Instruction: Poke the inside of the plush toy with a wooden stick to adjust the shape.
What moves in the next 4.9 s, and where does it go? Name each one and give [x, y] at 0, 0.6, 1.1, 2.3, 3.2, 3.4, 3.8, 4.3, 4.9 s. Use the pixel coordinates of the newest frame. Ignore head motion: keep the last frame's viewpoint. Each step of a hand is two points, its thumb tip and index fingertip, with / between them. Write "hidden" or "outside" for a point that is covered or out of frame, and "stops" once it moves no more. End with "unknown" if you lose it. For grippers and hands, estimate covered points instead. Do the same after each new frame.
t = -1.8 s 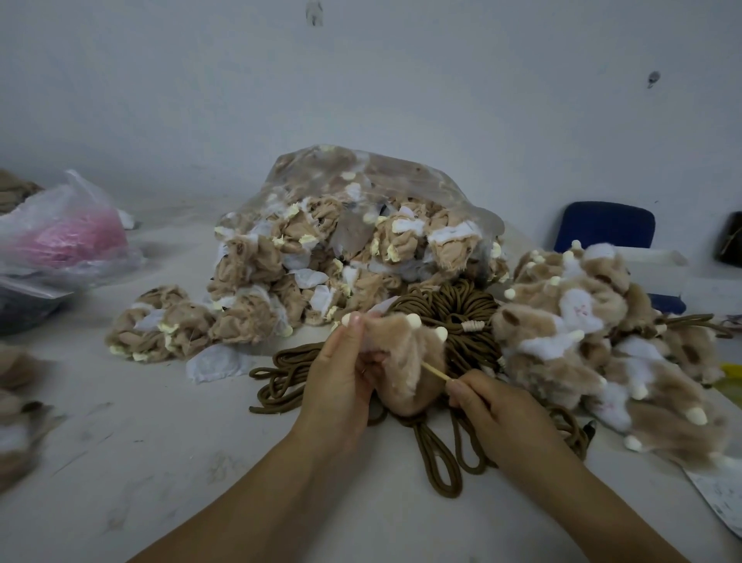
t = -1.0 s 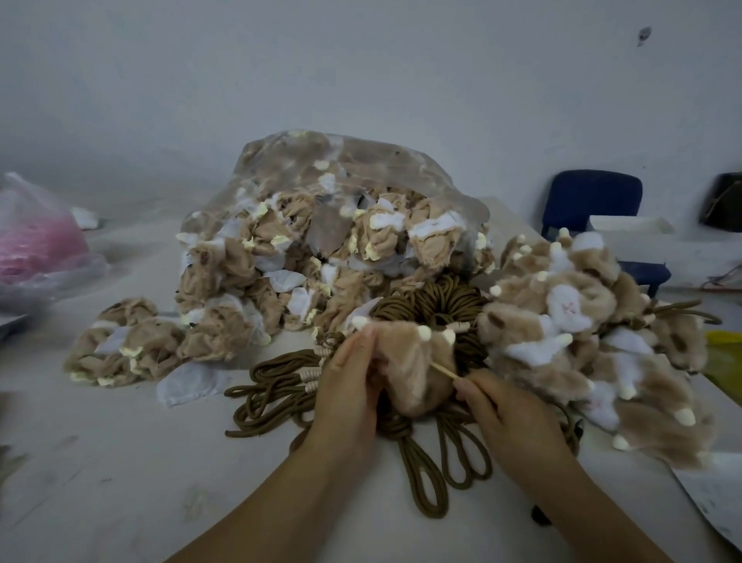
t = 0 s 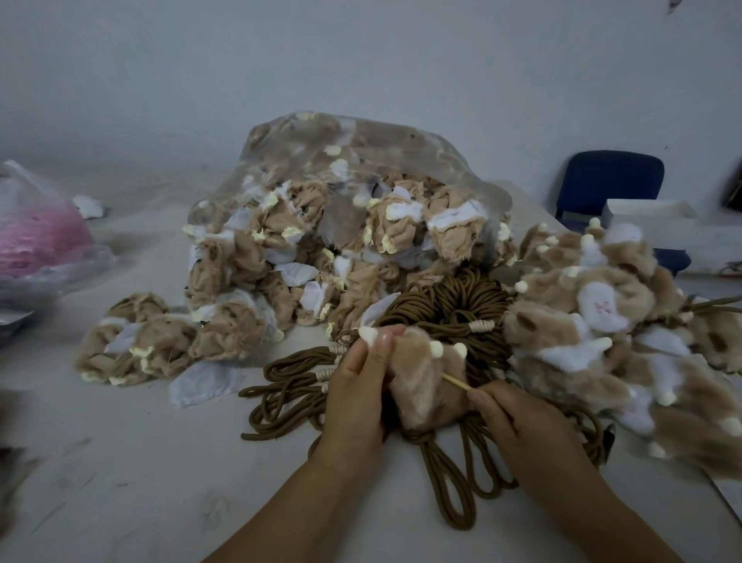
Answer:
tan and white plush toy: [423, 377] [416, 347] [429, 362] [428, 368] [432, 343] [430, 355] [409, 346] [421, 387] [421, 368]
thin wooden stick: [461, 385] [460, 376] [463, 385] [457, 390] [479, 364] [478, 367] [479, 373] [484, 395] [482, 390]
left hand: [388, 330]/[410, 327] [360, 321]/[381, 308] [376, 331]/[405, 333] [379, 323]/[413, 330] [404, 339]/[423, 383] [418, 333]/[397, 299] [385, 319]/[401, 324] [377, 326]/[387, 364] [418, 345]/[400, 325]
right hand: [477, 397]/[465, 406] [476, 401]/[478, 419] [472, 397]/[465, 408] [464, 402]/[461, 414] [498, 381]/[497, 415] [499, 384]/[504, 420] [498, 388]/[507, 419] [485, 397]/[512, 429] [495, 396]/[513, 422]

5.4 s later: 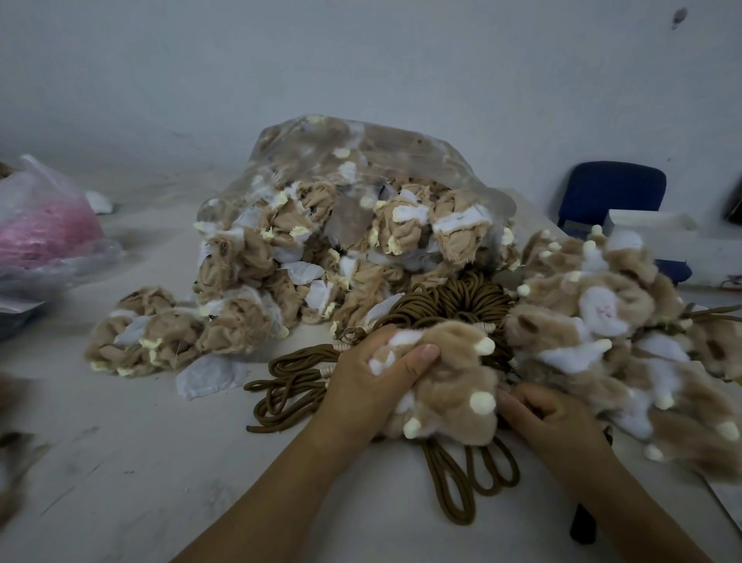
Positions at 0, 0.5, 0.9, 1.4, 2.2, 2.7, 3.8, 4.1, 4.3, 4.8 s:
tan and white plush toy: [445, 383] [440, 369] [426, 385] [431, 370] [423, 362] [429, 378] [429, 369] [425, 369] [429, 367] [433, 373]
thin wooden stick: [499, 396] [488, 394] [480, 392] [485, 381] [486, 384] [479, 388] [479, 378] [479, 386] [488, 385] hidden
left hand: [436, 350]/[434, 343] [414, 324]/[424, 329] [405, 331]/[432, 319] [416, 336]/[416, 316] [397, 316]/[416, 317] [394, 321]/[415, 348] [393, 327]/[404, 337] [386, 321]/[401, 342] [384, 324]/[413, 337] [386, 323]/[414, 327]
right hand: [494, 394]/[518, 426] [490, 386]/[509, 418] [483, 392]/[520, 426] [491, 388]/[527, 421] [497, 390]/[533, 422] [489, 395]/[526, 425] [491, 384]/[513, 417] [492, 392]/[526, 424] [489, 388]/[522, 421] [493, 394]/[517, 423]

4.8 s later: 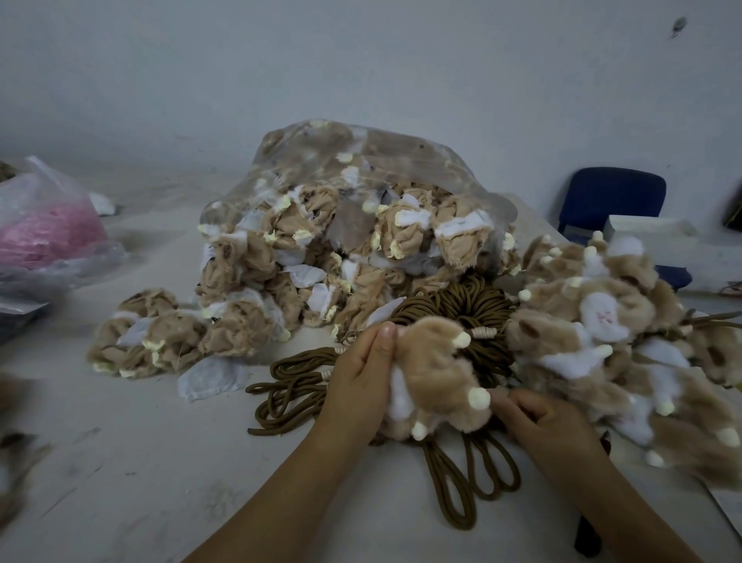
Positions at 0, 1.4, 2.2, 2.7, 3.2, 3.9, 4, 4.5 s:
tan and white plush toy: [435, 377] [430, 377] [430, 384] [430, 387] [423, 379] [435, 389] [439, 395] [458, 397]
left hand: [388, 327]/[416, 332] [398, 328]/[417, 342] [400, 330]/[412, 345] [403, 335]/[414, 350] [396, 329]/[414, 332] [433, 357]/[423, 350] [437, 360]/[428, 359] [453, 366]/[466, 368]
right hand: [494, 398]/[518, 428] [497, 396]/[519, 426] [498, 392]/[487, 403] [495, 397]/[487, 409] [503, 390]/[492, 405] [501, 394]/[495, 408] [493, 390]/[489, 407] [488, 393]/[477, 407]

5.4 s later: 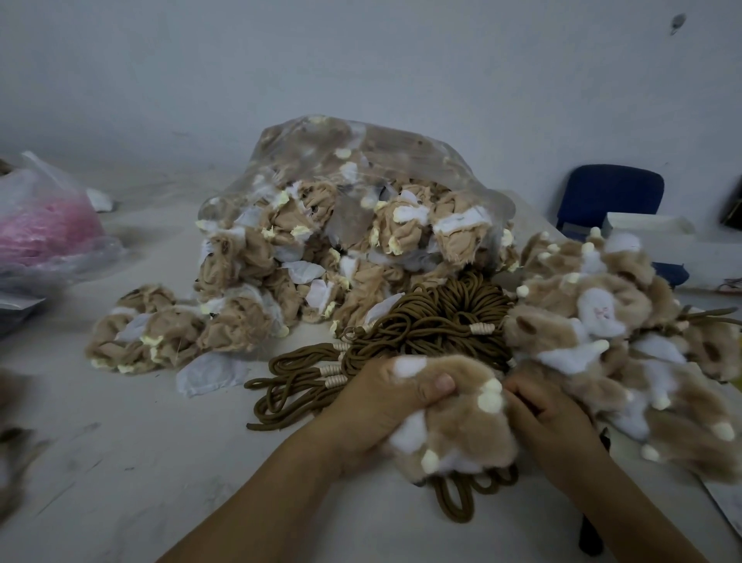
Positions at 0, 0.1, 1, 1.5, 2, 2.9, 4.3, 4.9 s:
tan and white plush toy: [452, 416] [451, 412] [438, 371] [438, 380] [454, 389] [443, 379] [450, 379] [442, 386]
left hand: [460, 378]/[464, 373] [457, 377]/[465, 371] [410, 326]/[427, 304] [421, 338]/[432, 329] [434, 344]/[448, 346] [418, 336]/[430, 325] [412, 332]/[442, 342] [426, 346]/[440, 348]
right hand: [484, 386]/[493, 409] [494, 387]/[487, 409] [499, 383]/[493, 402] [505, 380]/[498, 394] [491, 371]/[494, 398] [508, 380]/[494, 395] [502, 382]/[493, 395] [512, 371]/[500, 383]

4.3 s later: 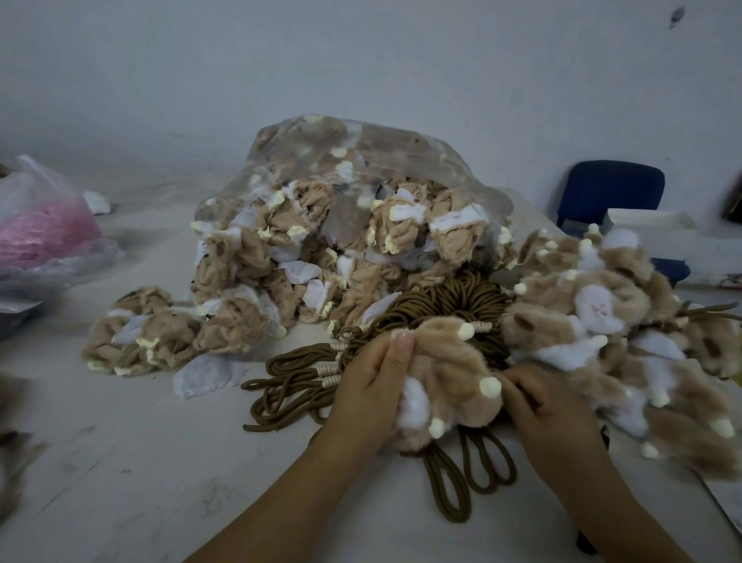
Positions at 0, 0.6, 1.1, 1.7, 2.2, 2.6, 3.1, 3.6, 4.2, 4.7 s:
tan and white plush toy: [445, 378] [438, 385] [446, 384] [435, 385] [431, 379] [457, 398] [439, 395] [430, 385] [426, 378] [416, 370]
left hand: [407, 332]/[437, 342] [422, 346]/[435, 348] [435, 344]/[445, 369] [402, 334]/[420, 361] [402, 332]/[415, 356] [435, 359]/[422, 397] [413, 343]/[412, 380] [407, 338]/[420, 373] [383, 319]/[412, 333] [364, 315]/[394, 318]
right hand: [499, 381]/[490, 394] [509, 370]/[498, 382] [489, 385]/[474, 393] [497, 384]/[485, 393] [494, 383]/[483, 387] [497, 391]/[478, 396] [499, 383]/[482, 392] [490, 380]/[479, 389] [488, 381]/[485, 404] [492, 378]/[489, 408]

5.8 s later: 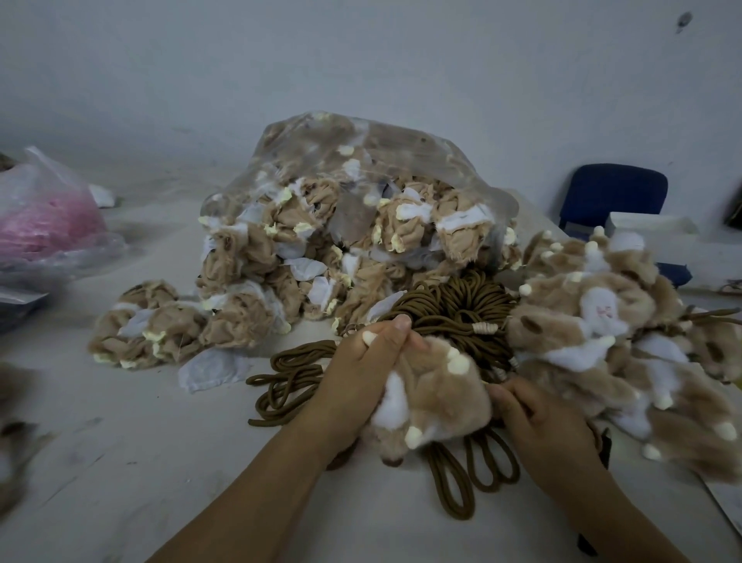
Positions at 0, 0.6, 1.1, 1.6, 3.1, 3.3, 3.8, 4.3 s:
tan and white plush toy: [429, 392] [430, 366] [421, 370] [442, 373] [428, 368] [432, 366] [418, 368] [413, 372]
left hand: [407, 316]/[431, 350] [390, 319]/[403, 343] [381, 316]/[410, 325] [399, 324]/[414, 349] [372, 311]/[414, 333] [382, 312]/[423, 335] [379, 311]/[405, 313] [379, 309]/[403, 322]
right hand: [481, 386]/[492, 415] [493, 390]/[500, 425] [508, 383]/[517, 411] [499, 385]/[488, 400] [496, 393]/[499, 419] [478, 383]/[488, 417] [494, 392]/[498, 419] [499, 376]/[512, 409]

